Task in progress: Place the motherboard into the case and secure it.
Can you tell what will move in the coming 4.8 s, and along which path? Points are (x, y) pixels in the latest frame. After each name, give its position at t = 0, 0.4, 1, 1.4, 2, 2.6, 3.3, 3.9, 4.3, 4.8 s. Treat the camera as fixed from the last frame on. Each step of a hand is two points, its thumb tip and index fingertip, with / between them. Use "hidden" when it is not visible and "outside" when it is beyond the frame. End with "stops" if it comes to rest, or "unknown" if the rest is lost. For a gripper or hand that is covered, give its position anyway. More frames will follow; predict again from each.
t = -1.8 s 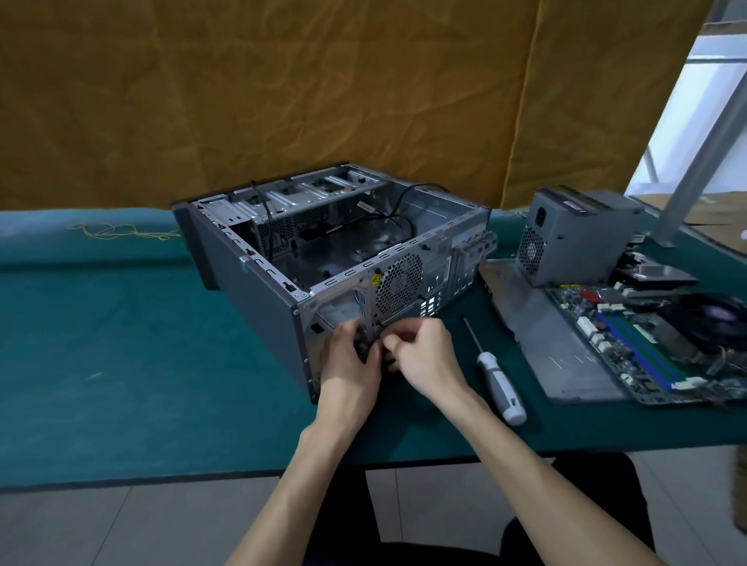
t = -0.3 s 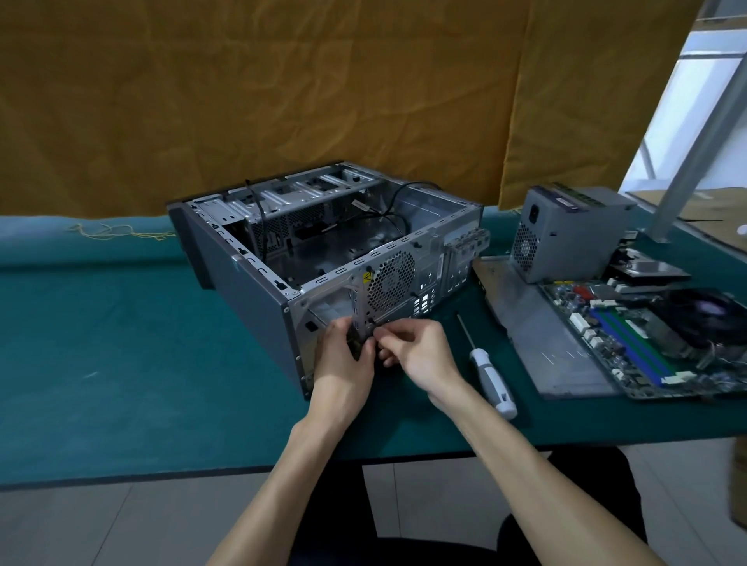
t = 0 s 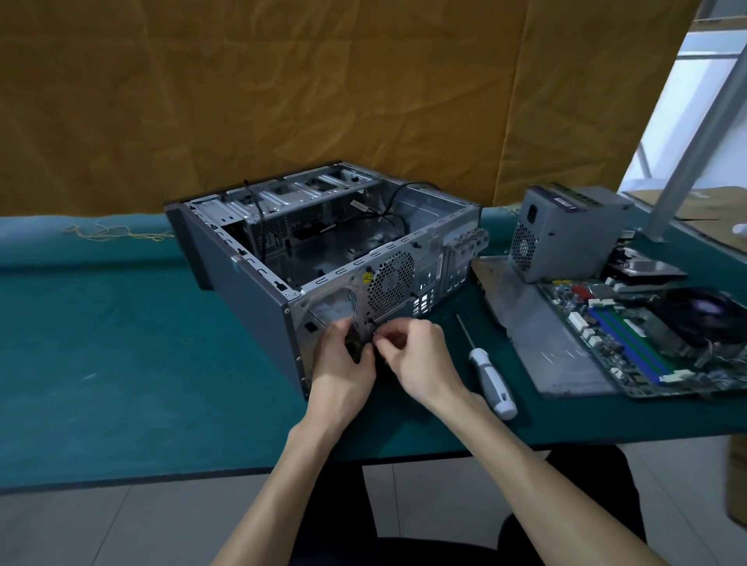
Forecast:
gray and white screwdriver: (488, 375) (488, 375) (488, 375) (488, 375) (488, 375) (488, 375) (475, 358) (445, 382) stops
left hand: (367, 345)/(374, 324) (359, 342)/(369, 325) (360, 343)/(371, 320) (360, 343)/(371, 322) (357, 349)/(369, 324) (358, 348)/(373, 324) (373, 330)/(371, 336) stops
right hand: (379, 335)/(372, 338) (378, 339)/(375, 341) (378, 334)/(369, 342) (374, 335)/(377, 353) (375, 331)/(381, 351) (376, 330)/(380, 350) (447, 357)/(477, 335) (438, 376)/(432, 378) (438, 377)/(432, 377) (437, 386)/(433, 356)

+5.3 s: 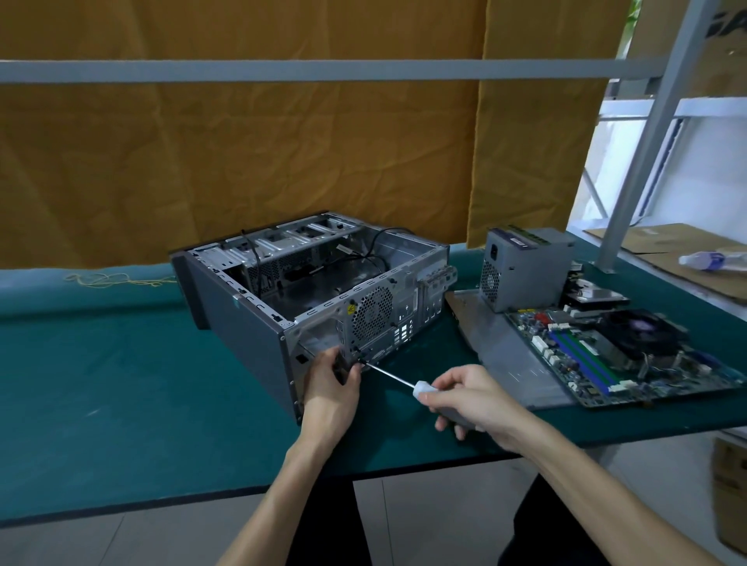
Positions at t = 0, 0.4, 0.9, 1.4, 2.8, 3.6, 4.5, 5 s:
right hand: (417, 394)/(429, 395) (413, 393)/(419, 410) (412, 391)/(416, 416) (393, 410)/(419, 407) (411, 396)/(429, 400) (408, 416)/(424, 407) (413, 405)/(431, 397) (418, 399)/(433, 399)

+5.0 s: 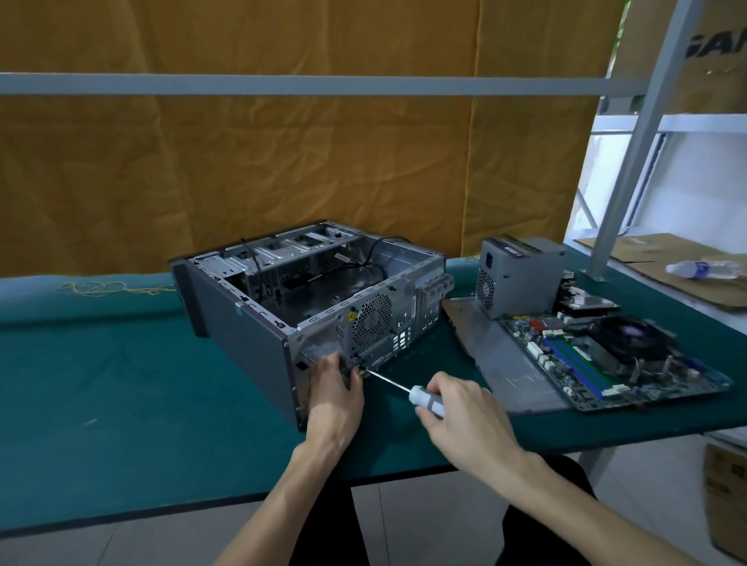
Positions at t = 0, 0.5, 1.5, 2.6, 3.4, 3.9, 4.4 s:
right hand: (417, 404)/(433, 405) (411, 399)/(436, 424) (415, 396)/(414, 426) (421, 408)/(432, 415) (423, 408)/(434, 414) (421, 416)/(437, 410) (409, 412)/(431, 400)

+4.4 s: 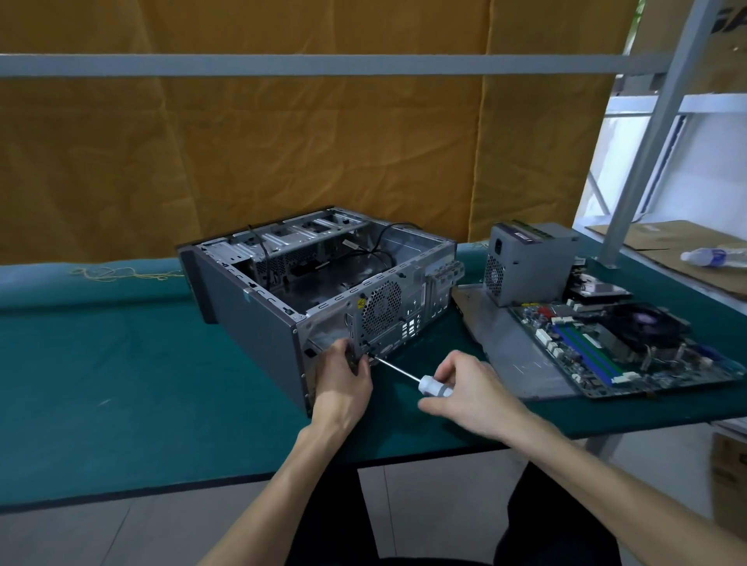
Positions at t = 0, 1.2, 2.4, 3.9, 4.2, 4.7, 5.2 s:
left hand: (362, 354)/(365, 356) (363, 353)/(363, 356) (363, 353)/(364, 357) (365, 360)/(364, 340) stops
right hand: (416, 396)/(438, 386) (425, 388)/(444, 402) (418, 385)/(439, 398) (416, 391)/(427, 398) (421, 387)/(439, 402) (423, 380)/(434, 401) (420, 381)/(428, 400)

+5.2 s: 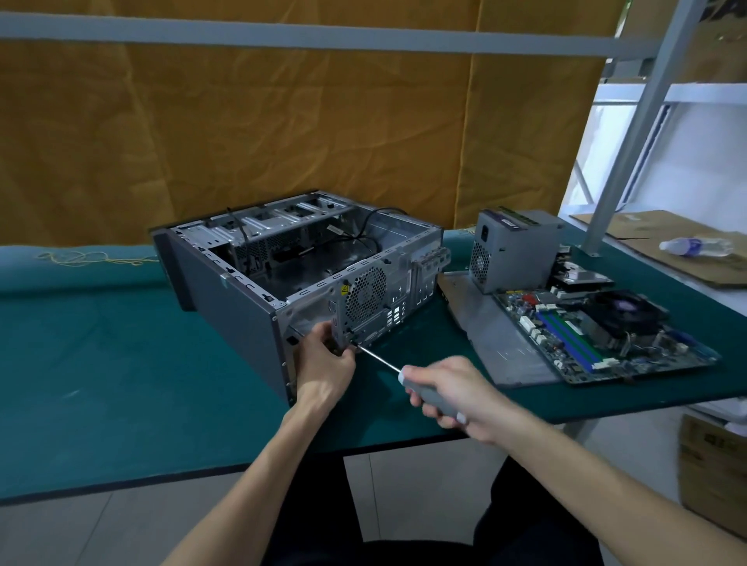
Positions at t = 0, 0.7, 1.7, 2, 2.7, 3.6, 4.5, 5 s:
gray and white screwdriver: (413, 382) (414, 391) (501, 359) stops
open metal computer case: (303, 281) (303, 281) (303, 281) (311, 290) (327, 302) (334, 302) (336, 288) (348, 285)
black internal cable bundle: (366, 218) (366, 218) (366, 218) (366, 218) (366, 218) (414, 229) (410, 230) (433, 244)
left hand: (350, 346)/(348, 327) (352, 348)/(351, 329) (342, 345)/(347, 339) (344, 278)/(330, 263) (308, 231)/(300, 205) (404, 248)/(401, 269) (367, 231)/(375, 233) (374, 228)/(378, 229)
right hand: (404, 369)/(412, 388) (392, 379)/(398, 404) (462, 308)/(470, 293) (374, 251)/(376, 254) (409, 223)/(431, 196) (412, 236)/(420, 250) (408, 248)/(424, 229) (440, 263)/(435, 253)

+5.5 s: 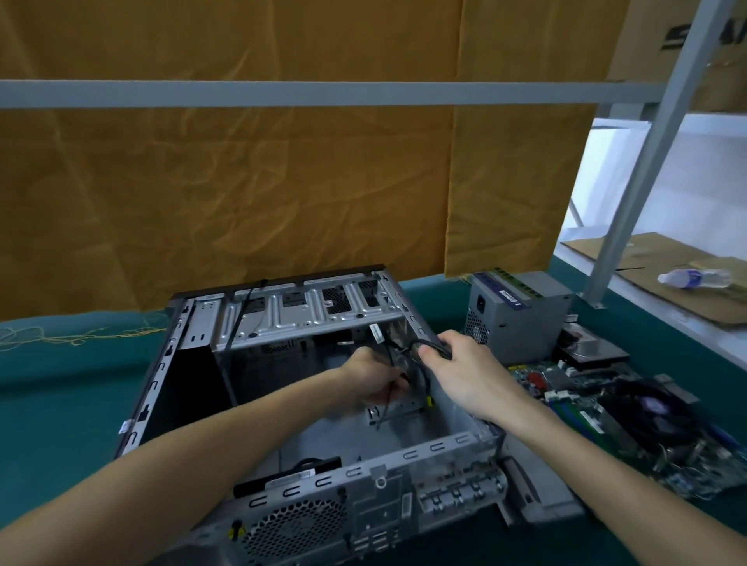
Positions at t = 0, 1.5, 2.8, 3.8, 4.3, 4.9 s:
motherboard with CPU cooler: (624, 425) (624, 425) (644, 463) (520, 378) (344, 423) (337, 498)
black internal cable bundle: (420, 347) (464, 381) hidden hidden hidden hidden
left hand: (399, 373)/(399, 379) (448, 319)/(439, 301) (566, 354)/(627, 349) (446, 279)/(467, 267) (296, 313)/(312, 317) (421, 476)/(397, 423)
right hand: (420, 342)/(424, 354) (545, 349)/(564, 333) (659, 433)/(703, 391) (556, 341)/(583, 257) (320, 372)/(377, 311) (345, 388)/(381, 362)

